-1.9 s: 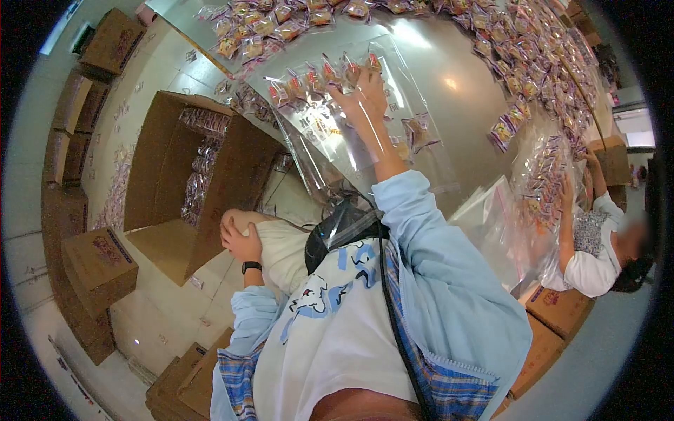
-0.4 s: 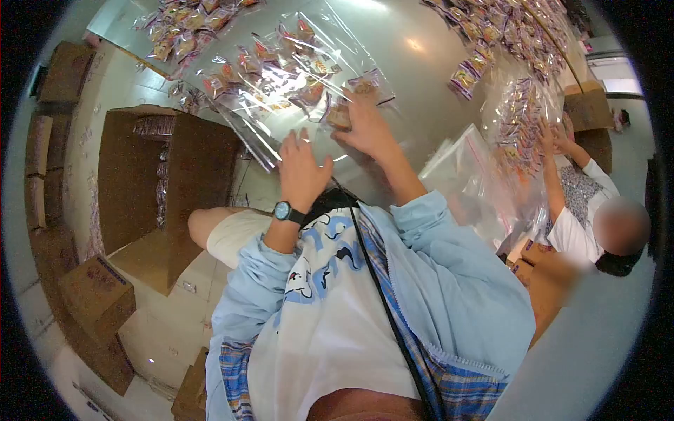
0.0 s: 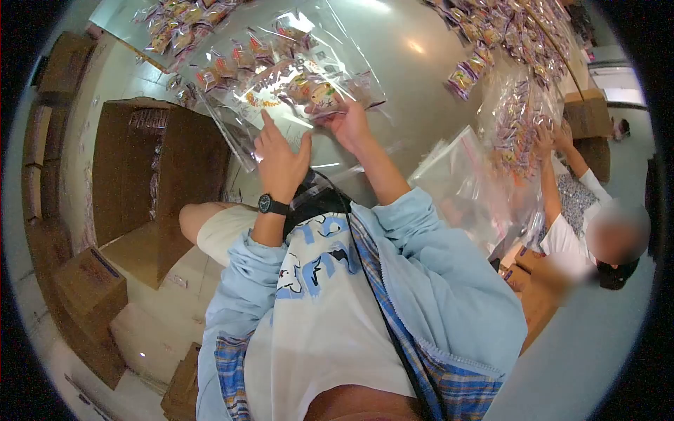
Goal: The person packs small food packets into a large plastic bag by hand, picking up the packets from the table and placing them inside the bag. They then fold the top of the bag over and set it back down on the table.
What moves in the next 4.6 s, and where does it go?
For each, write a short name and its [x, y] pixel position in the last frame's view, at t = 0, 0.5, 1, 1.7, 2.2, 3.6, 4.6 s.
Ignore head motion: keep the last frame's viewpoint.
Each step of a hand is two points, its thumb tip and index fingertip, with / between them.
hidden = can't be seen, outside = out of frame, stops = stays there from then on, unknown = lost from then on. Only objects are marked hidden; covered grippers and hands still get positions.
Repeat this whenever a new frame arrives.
large clear printed plastic bag: [279, 95] [286, 95] [279, 95] [263, 105] [251, 112] [257, 98] [264, 96]
purple-edged snack packet: [364, 87] [349, 86] [342, 61] [324, 41] [283, 43] [289, 27] [291, 21]
purple-edged snack packet: [323, 99] [301, 91] [292, 97] [270, 106] [265, 116] [287, 100] [282, 94]
left hand: [307, 135]/[265, 112] [305, 98]/[282, 83] [304, 100]/[278, 96] [284, 120]/[254, 112] [275, 123]/[249, 117] [296, 114]/[274, 100] [289, 116]/[267, 100]
right hand: [334, 91]/[319, 89] [325, 78]/[326, 76] [320, 59]/[335, 50] [303, 47]/[321, 34] [258, 50]/[270, 29] [289, 46]/[299, 25] [300, 26]/[303, 25]

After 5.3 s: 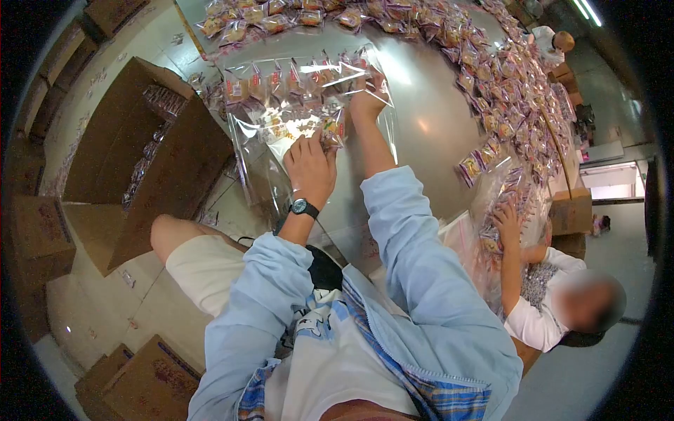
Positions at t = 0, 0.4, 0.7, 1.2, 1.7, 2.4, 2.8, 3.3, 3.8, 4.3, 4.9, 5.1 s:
large clear printed plastic bag: [309, 128] [308, 129] [304, 130] [299, 134] [301, 133] [309, 126] [300, 128] [297, 120] [295, 116] [296, 110] [298, 106] [298, 102]
purple-edged snack packet: [360, 72] [349, 72] [349, 72] [349, 72] [349, 72] [349, 72] [349, 72] [349, 72] [342, 56] [340, 54] stops
purple-edged snack packet: [333, 127] [329, 118] [318, 119] [322, 122] [322, 125] [340, 111] [323, 102] [316, 72] [308, 69] [309, 78] [313, 65] [316, 62]
left hand: [331, 150]/[317, 128] [320, 134]/[307, 131] [319, 150]/[301, 125] [300, 137]/[287, 112] [305, 122]/[297, 94] [312, 98]/[304, 86] [305, 102]/[297, 84] [304, 99]/[292, 81] [296, 94]/[286, 77] [309, 94]/[301, 78] [316, 82]/[306, 64] [318, 83]/[310, 64]
right hand: [356, 75]/[370, 68] [353, 109]/[369, 87] [311, 141]/[326, 111] [313, 136]/[325, 112] [318, 140]/[332, 118] [332, 122]/[350, 102] [320, 113]/[335, 85] [306, 90]/[317, 63] [314, 98]/[318, 70] [329, 75]/[331, 61] [330, 61]/[336, 57] [336, 58]/[341, 53]

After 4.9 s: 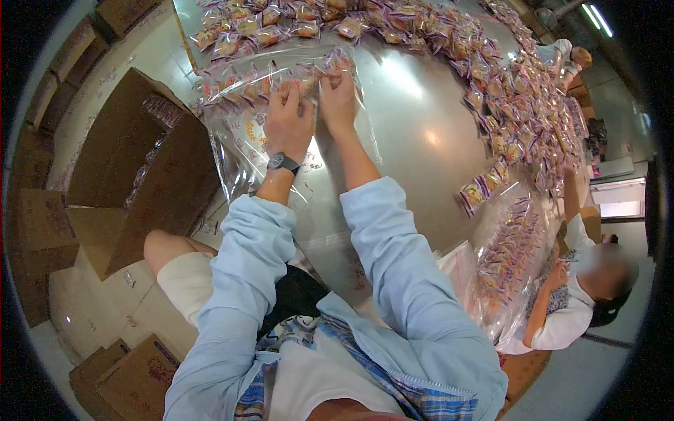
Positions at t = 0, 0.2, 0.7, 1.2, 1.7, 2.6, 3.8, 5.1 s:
large clear printed plastic bag: [290, 126] [289, 123] [289, 119] [290, 116] [290, 110] [297, 112] [294, 115] [294, 99]
purple-edged snack packet: [305, 83] [308, 80] [309, 71] [313, 65] [323, 66] hidden hidden hidden
left hand: [307, 102]/[296, 82] [309, 103]/[300, 83] [307, 95]/[296, 76] [293, 80]/[287, 69] [314, 70]/[318, 58] [315, 77]/[313, 57] [296, 90]/[283, 79] [304, 69]/[296, 65]
right hand: [325, 78]/[333, 73] [330, 75]/[337, 69] [320, 80]/[329, 71] [327, 98]/[342, 81] [320, 101]/[333, 72] [323, 104]/[340, 74] [314, 108]/[315, 95] [308, 81]/[312, 68]

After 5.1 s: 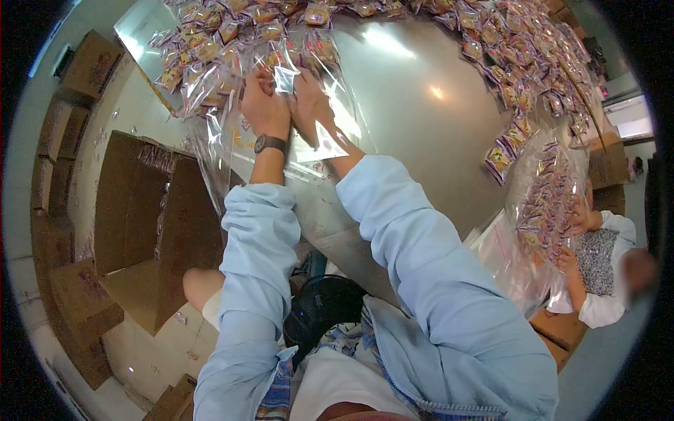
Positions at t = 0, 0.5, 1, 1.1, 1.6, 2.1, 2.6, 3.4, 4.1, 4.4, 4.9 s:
left hand: [278, 78]/[268, 77] [267, 82]/[253, 57] [268, 86]/[258, 63] [270, 97]/[257, 73] [265, 98]/[229, 80] [254, 92]/[213, 88] [244, 104]/[209, 103] [260, 90]/[238, 77] [278, 142]/[263, 119] [301, 157]/[275, 136] [299, 164]/[270, 137]
right hand: [288, 88]/[287, 73] [287, 95]/[281, 65] [283, 99]/[280, 69] [285, 95]/[285, 69] [281, 99]/[281, 67] [286, 97]/[282, 63] [286, 97]/[288, 71] [277, 106]/[270, 90] [274, 110]/[274, 101] [304, 95]/[320, 70] [301, 101]/[311, 69]

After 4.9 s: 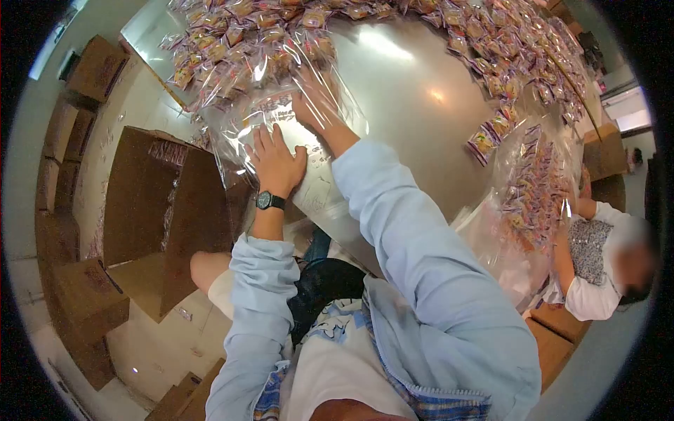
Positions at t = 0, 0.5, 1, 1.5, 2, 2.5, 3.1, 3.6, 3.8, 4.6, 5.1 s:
large clear printed plastic bag: [279, 114] [276, 122] [285, 133] [285, 133] [285, 133] [285, 133] [285, 133] [285, 133] [285, 133] [289, 141] [286, 139]
purple-edged snack packet: hidden hidden hidden hidden hidden hidden [414, 250] [289, 306] [282, 303] [222, 206] [274, 286]
purple-edged snack packet: hidden hidden hidden hidden hidden hidden [507, 197] [409, 281] [415, 265] [432, 204] [439, 170]
purple-edged snack packet: hidden hidden hidden [476, 60] [477, 76] [486, 122] [475, 294] [376, 285] [336, 275] [346, 221] [423, 181]
left hand: [298, 148]/[272, 125] [318, 198]/[315, 173] [239, 281]/[238, 273] [238, 265]/[227, 258] [233, 281]/[226, 275] [231, 311]/[222, 304] [287, 321]/[265, 301] [308, 286]/[295, 262] [295, 273]/[281, 249] [252, 211]/[241, 196] [341, 275]/[337, 266]
right hand: [300, 93]/[307, 66] [310, 188]/[303, 172] [476, 125]/[507, 111] [468, 54]/[497, 49] [462, 78]/[482, 66] [529, 53]/[503, 44] [562, 192]/[472, 170] [386, 278]/[377, 231] [335, 281]/[336, 241] [344, 233]/[355, 195] [414, 183]/[434, 150]

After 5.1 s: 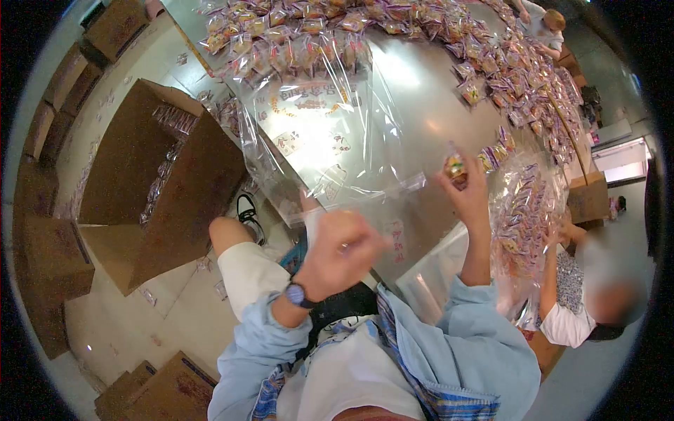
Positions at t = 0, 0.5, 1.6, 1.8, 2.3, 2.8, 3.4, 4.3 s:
large clear printed plastic bag: [311, 121] [311, 121] [314, 107] [309, 104] [296, 104] stops
purple-edged snack packet: [345, 248] [414, 200] [416, 208] hidden hidden hidden hidden hidden
purple-edged snack packet: [457, 168] [466, 155] [456, 178] stops
purple-edged snack packet: [454, 172] [458, 161] [306, 148] [298, 108] [281, 109] [274, 102] [280, 87] [281, 89]
left hand: [382, 251]/[384, 239] [410, 243]/[422, 233] [280, 132]/[281, 123] [282, 143]/[283, 136] [318, 130]/[296, 113] [285, 99]/[257, 87] [286, 96]/[268, 74] [290, 94]/[258, 67]
right hand: [438, 175]/[457, 149] [447, 163]/[465, 139] [298, 154]/[305, 130] [284, 115]/[310, 87] [293, 88]/[316, 59] stops

